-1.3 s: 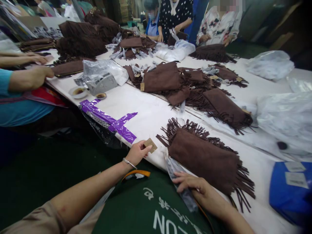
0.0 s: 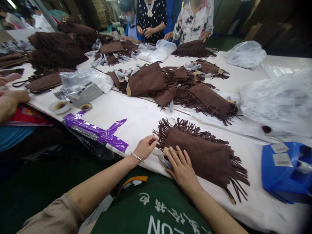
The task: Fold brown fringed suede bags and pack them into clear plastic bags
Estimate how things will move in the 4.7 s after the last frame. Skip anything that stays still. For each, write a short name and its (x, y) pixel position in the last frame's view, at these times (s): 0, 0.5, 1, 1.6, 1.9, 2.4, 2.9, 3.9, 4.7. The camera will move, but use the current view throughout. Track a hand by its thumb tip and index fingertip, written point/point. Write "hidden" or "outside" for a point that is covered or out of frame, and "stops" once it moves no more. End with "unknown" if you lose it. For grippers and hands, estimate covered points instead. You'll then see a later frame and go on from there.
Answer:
left hand: (160, 143)/(162, 142) (151, 148)/(156, 155) (165, 134)/(176, 137) (181, 152)/(181, 138) (195, 170)/(204, 152) (198, 171)/(215, 172) (196, 173)/(214, 173) (158, 124)/(160, 129) (190, 118)/(190, 131)
right hand: (168, 168)/(166, 153) (177, 160)/(168, 149) (180, 165)/(168, 153) (177, 176)/(173, 161) (233, 183)/(238, 170) (249, 191)/(219, 175) (267, 170)/(236, 150) unknown

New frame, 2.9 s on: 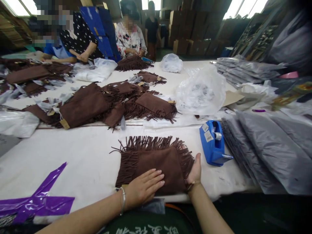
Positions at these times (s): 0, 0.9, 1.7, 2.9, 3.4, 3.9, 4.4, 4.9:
brown fringed suede bag: (155, 168) (147, 175) (153, 168) (152, 165) stops
clear plastic packing bag: hidden hidden hidden (170, 128) (173, 123) (176, 120) (181, 124) (178, 131)
left hand: (154, 191)/(166, 184) (101, 159)/(109, 161) (138, 134)/(143, 147) (160, 137)/(159, 135) unknown

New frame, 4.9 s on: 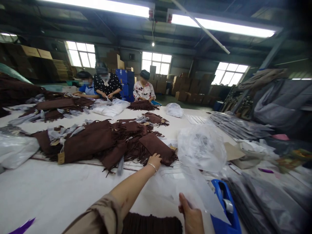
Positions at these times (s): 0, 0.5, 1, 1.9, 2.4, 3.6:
clear plastic packing bag: (181, 187) (200, 199) (171, 200) (165, 218) (157, 179) (157, 176)
left hand: (162, 164)/(164, 162) (177, 213)/(172, 206) (157, 174)/(158, 173) (161, 203)/(164, 182) (108, 197)/(116, 174) (149, 233)/(152, 208)

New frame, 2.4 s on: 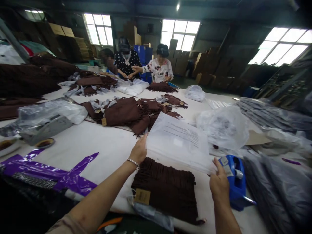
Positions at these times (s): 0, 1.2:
left hand: (143, 147)/(148, 135) (181, 161)/(181, 152)
right hand: (211, 172)/(212, 162) (194, 164)/(192, 161)

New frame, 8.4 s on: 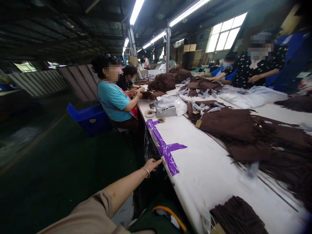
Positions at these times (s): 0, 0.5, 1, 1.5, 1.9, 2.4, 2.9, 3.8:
left hand: (162, 160)/(158, 164) (216, 189)/(220, 170) (286, 175)/(286, 180) (311, 201)/(301, 176) (302, 200)/(309, 205) (265, 164)/(268, 165) (282, 193)/(268, 188) (280, 203)/(270, 204)

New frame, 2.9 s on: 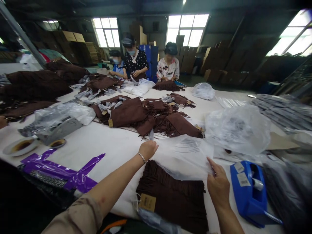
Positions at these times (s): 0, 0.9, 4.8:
clear plastic packing bag: (184, 157) (185, 156) (149, 163)
left hand: (158, 146)/(154, 147) (160, 151)/(159, 155) unknown
right hand: (213, 174)/(210, 159) (206, 180)/(199, 176) unknown

